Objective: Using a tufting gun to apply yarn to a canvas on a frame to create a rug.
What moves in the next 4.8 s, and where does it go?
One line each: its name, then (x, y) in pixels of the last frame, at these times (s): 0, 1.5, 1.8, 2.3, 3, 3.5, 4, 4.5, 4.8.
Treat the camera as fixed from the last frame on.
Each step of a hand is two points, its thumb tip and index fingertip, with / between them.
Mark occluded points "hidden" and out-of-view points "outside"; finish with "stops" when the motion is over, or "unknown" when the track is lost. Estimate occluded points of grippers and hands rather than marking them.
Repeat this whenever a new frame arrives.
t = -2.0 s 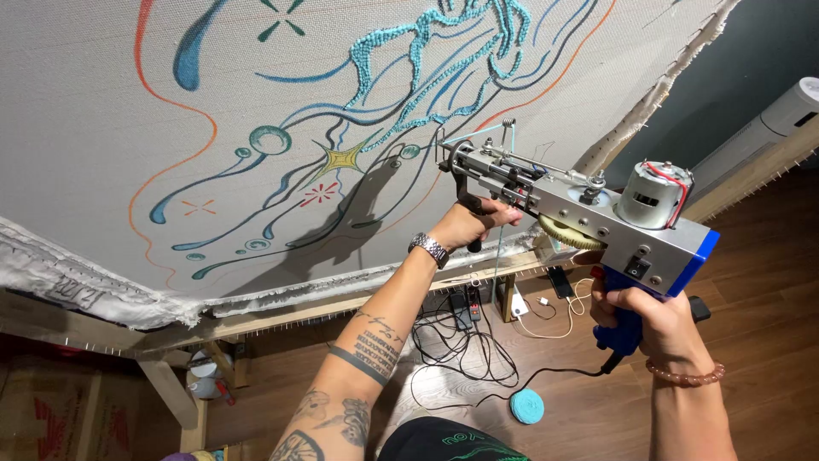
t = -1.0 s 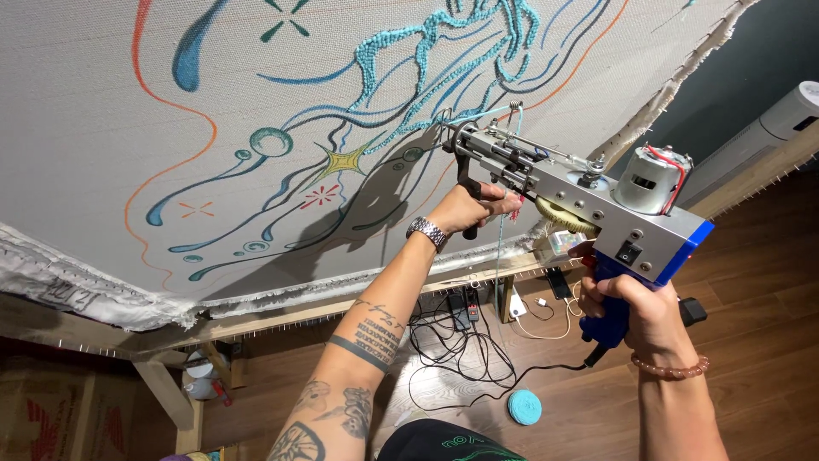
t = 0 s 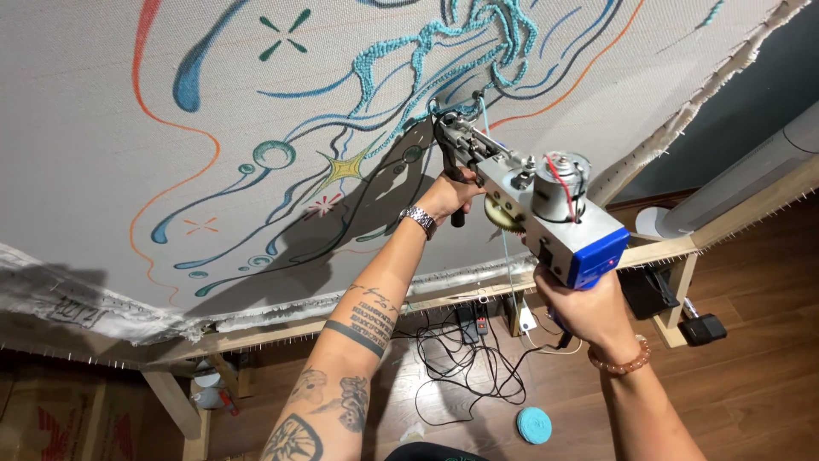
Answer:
silver and blue tufting gun: (531, 207) (627, 234) (640, 237) (610, 231) (586, 214) (541, 207) (544, 210) (606, 232) (638, 239)
left hand: (485, 189)/(479, 181) (521, 203)/(524, 218) (532, 214)/(539, 217) (513, 225)/(518, 231) (514, 203)/(509, 210) (480, 184)/(470, 179) (488, 184)/(481, 180) (495, 211)/(515, 202) (527, 211)/(542, 211)
right hand: (534, 281)/(557, 250) (639, 321)/(631, 274) (652, 327)/(648, 276) (625, 315)/(612, 280) (597, 293)/(577, 261) (540, 278)/(539, 293) (552, 280)/(553, 289) (623, 306)/(615, 268) (657, 325)/(646, 290)

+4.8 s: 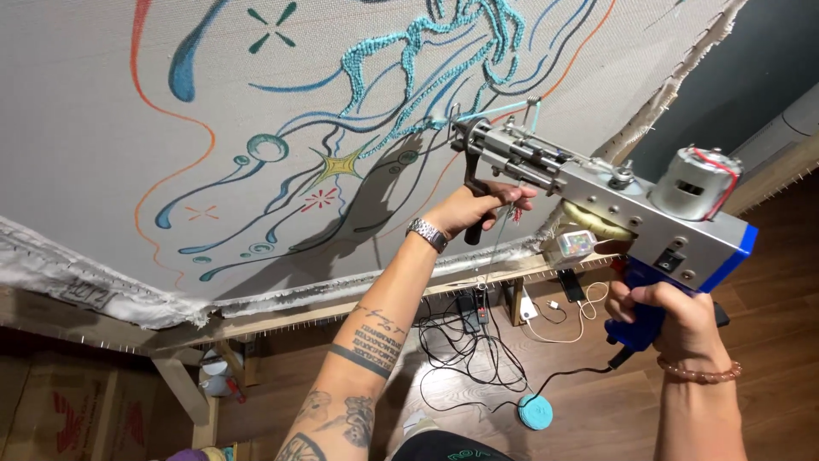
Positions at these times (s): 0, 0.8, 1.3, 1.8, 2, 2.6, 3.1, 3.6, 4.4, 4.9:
silver and blue tufting gun: (624, 215) (622, 216) (601, 212) (606, 224) (610, 223) (601, 212) (589, 203) (532, 192) (530, 195) (562, 201)
left hand: (517, 193)/(533, 194) (499, 214)/(512, 222) (501, 220)/(505, 224) (508, 219)/(518, 210) (507, 216)/(521, 208) (507, 209)/(516, 207) (498, 204)/(509, 199) (481, 178)/(474, 171) (472, 172)/(467, 168) (493, 178)/(492, 176)
right hand: (645, 297)/(634, 264) (641, 299)/(632, 253) (621, 290)/(605, 239) (629, 300)/(616, 259) (633, 300)/(623, 256) (626, 290)/(610, 244) (610, 279)/(595, 227) (538, 260)/(548, 238) (533, 257)/(533, 250) (567, 270)/(570, 254)

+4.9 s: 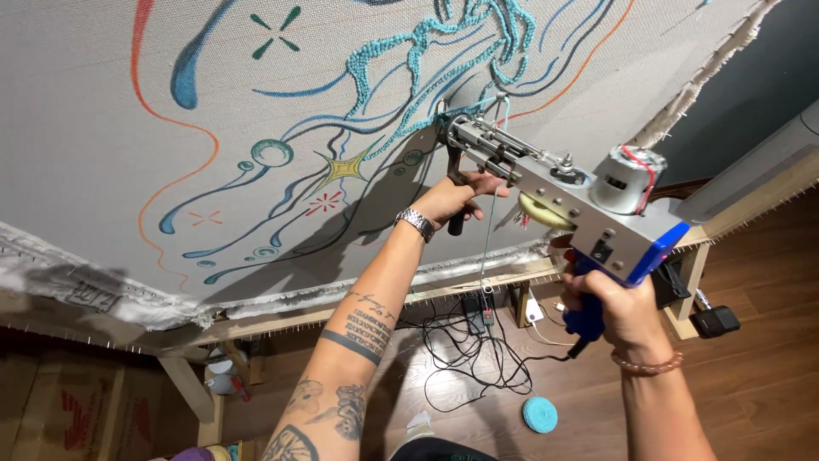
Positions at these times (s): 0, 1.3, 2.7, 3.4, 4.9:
silver and blue tufting gun: (571, 207) (638, 240) (618, 240) (618, 228) (531, 205)
left hand: (499, 181)/(499, 180) (442, 135)/(446, 142) (506, 216)/(520, 226) (505, 223)/(517, 232) (471, 176)/(466, 174)
right hand: (573, 280)/(577, 264) (645, 330)/(645, 270) (645, 324)/(636, 272) (639, 315)/(629, 269) (518, 265)/(519, 261)

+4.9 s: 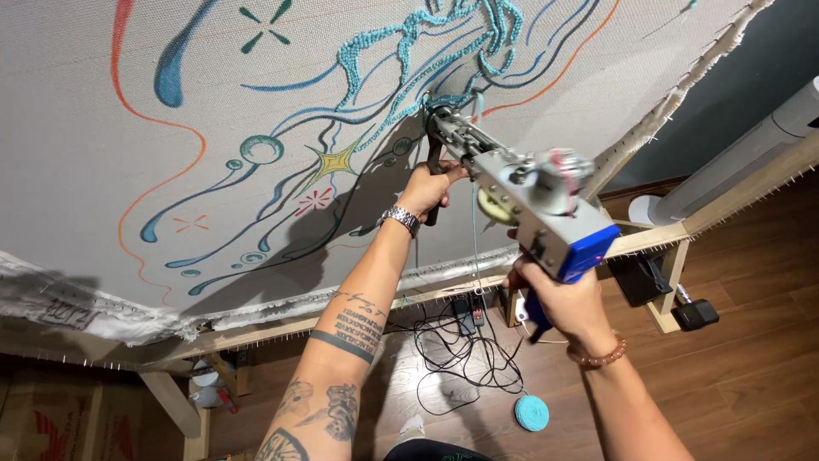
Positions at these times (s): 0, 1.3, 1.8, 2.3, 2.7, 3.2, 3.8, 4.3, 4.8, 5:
silver and blue tufting gun: (527, 204) (560, 206) (622, 220) (637, 236) (626, 237) (613, 238) (583, 219) (545, 200) (528, 199) (521, 197)
left hand: (465, 174)/(459, 172) (483, 181)/(479, 175) (515, 195)/(522, 196) (433, 148)/(418, 142) (433, 133)/(430, 136) (460, 176)/(458, 171) (511, 204)/(509, 208) (489, 182)/(483, 177) (471, 174)/(464, 175) (467, 172)/(460, 167)
right hand: (518, 266)/(519, 262) (559, 278)/(557, 266) (633, 313)/(630, 282) (644, 326)/(646, 271) (640, 328)/(635, 290) (627, 328)/(617, 283) (607, 305)/(582, 263) (551, 275)/(551, 255) (523, 261)/(526, 269) (521, 259)/(525, 278)

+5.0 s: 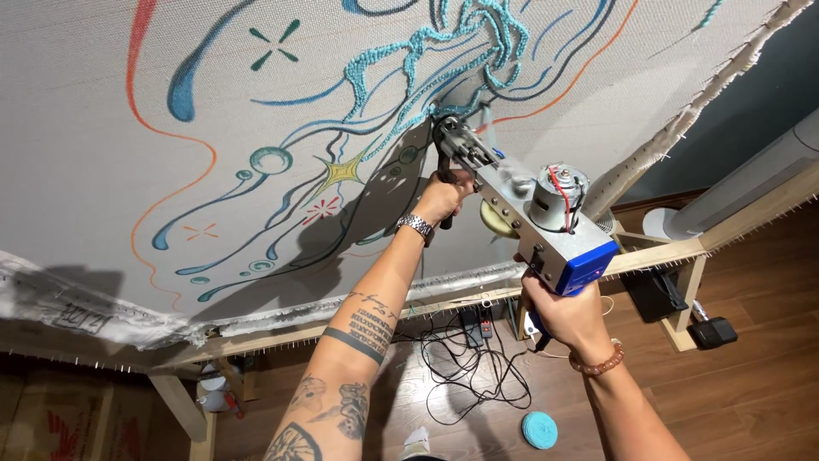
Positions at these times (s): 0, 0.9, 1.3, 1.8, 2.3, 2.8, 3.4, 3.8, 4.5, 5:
silver and blue tufting gun: (527, 215) (611, 241) (648, 256) (636, 258) (610, 253) (609, 246) (620, 255) (621, 254) (600, 236) (532, 221)
left hand: (474, 187)/(467, 182) (508, 212)/(517, 221) (537, 214)/(543, 224) (438, 150)/(451, 157) (465, 233)/(477, 215) (503, 246)/(520, 223) (517, 232)/(526, 236) (523, 240)/(527, 246) (518, 231)/(522, 228) (489, 206)/(477, 196)
right hand: (526, 280)/(529, 300) (628, 326)/(624, 294) (662, 353)/(653, 304) (652, 348)/(637, 309) (633, 342)/(620, 302) (634, 339)/(617, 300) (649, 347)/(633, 299) (650, 349)/(633, 289) (627, 329)/(608, 273) (536, 295)/(564, 234)

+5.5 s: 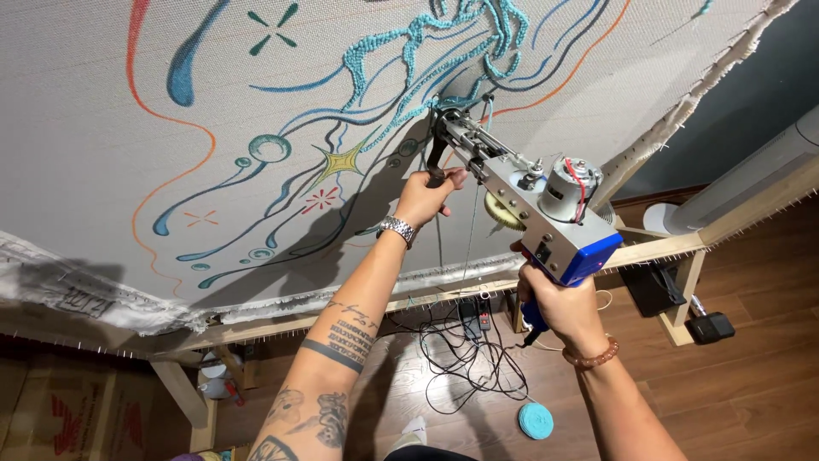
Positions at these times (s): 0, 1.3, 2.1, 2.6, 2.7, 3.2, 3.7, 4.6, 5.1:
silver and blue tufting gun: (532, 206) (602, 236) (537, 234) (411, 265) (409, 271) (398, 279) (396, 273) (403, 277) (414, 279)
left hand: (463, 175)/(460, 171) (509, 219)/(515, 215) (442, 237)/(448, 232) (371, 262)/(376, 259) (362, 265)/(367, 262) (334, 272)/(339, 270) (330, 268)/(338, 267) (314, 288)/(321, 289) (309, 291)/(316, 293)
right hand: (522, 270)/(523, 284) (616, 314)/(613, 282) (603, 296)/(566, 266) (450, 145)/(454, 128) (445, 143)/(452, 128) (458, 140)/(460, 140) (457, 149)/(458, 151) (469, 137)/(473, 143) (443, 132)/(443, 128)

